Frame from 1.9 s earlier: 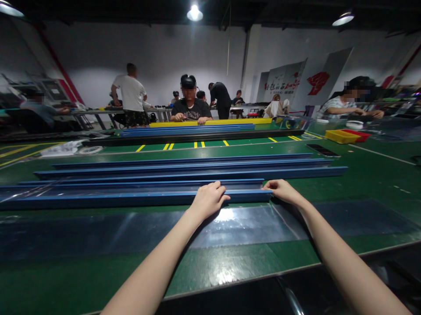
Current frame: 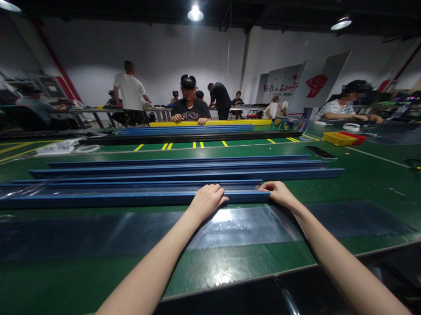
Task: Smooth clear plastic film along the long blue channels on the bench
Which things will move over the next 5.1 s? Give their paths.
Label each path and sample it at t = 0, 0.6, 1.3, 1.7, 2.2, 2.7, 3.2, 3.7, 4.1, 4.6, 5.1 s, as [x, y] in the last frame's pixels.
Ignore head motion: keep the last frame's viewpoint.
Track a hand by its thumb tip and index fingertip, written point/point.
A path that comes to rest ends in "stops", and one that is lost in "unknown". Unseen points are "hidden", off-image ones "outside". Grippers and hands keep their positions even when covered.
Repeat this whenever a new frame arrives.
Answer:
left hand: [226, 199]/[220, 197] [226, 199]/[220, 197] [227, 199]/[220, 197] [227, 199]/[220, 197] [227, 198]/[221, 196] [227, 199]/[220, 196] [227, 199]/[220, 196] [227, 198]/[219, 195] [227, 198]/[219, 196] [222, 202]/[214, 195] [211, 202]/[201, 195]
right hand: [260, 191]/[261, 195] [262, 192]/[261, 194] [262, 191]/[261, 195] [261, 191]/[261, 195] [261, 190]/[260, 194] [261, 191]/[260, 194] [260, 190]/[260, 194] [260, 190]/[260, 194] [264, 181]/[262, 190] [239, 181]/[244, 190] [231, 182]/[236, 191]

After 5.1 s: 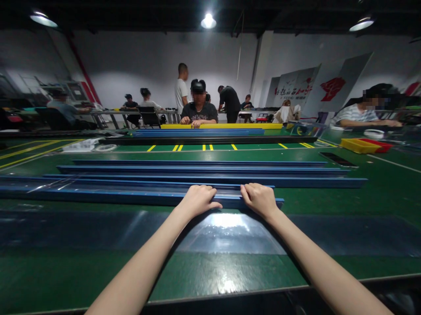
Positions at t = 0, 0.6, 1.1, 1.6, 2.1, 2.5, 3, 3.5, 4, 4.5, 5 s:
long blue channel lined with clear film: [146, 193] [146, 194] [154, 194] [154, 195] [153, 194] [154, 195] [153, 194] [153, 194] [153, 195] [165, 194] [169, 195]
right hand: [242, 187]/[246, 196] [247, 186]/[251, 196] [260, 185]/[265, 196] [260, 185]/[264, 196] [260, 186]/[264, 196] [260, 185]/[264, 196] [260, 185]/[263, 196] [244, 193]/[252, 198] [233, 199]/[237, 199] [253, 197]/[260, 199] [247, 201]/[252, 198]

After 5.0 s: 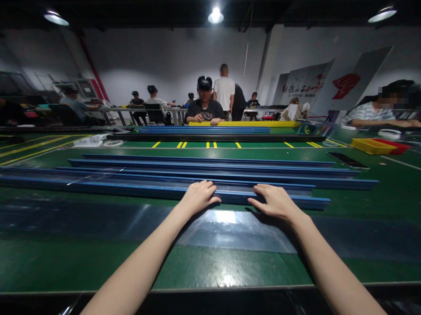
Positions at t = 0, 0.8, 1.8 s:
long blue channel lined with clear film: [172, 190] [177, 189] [182, 189]

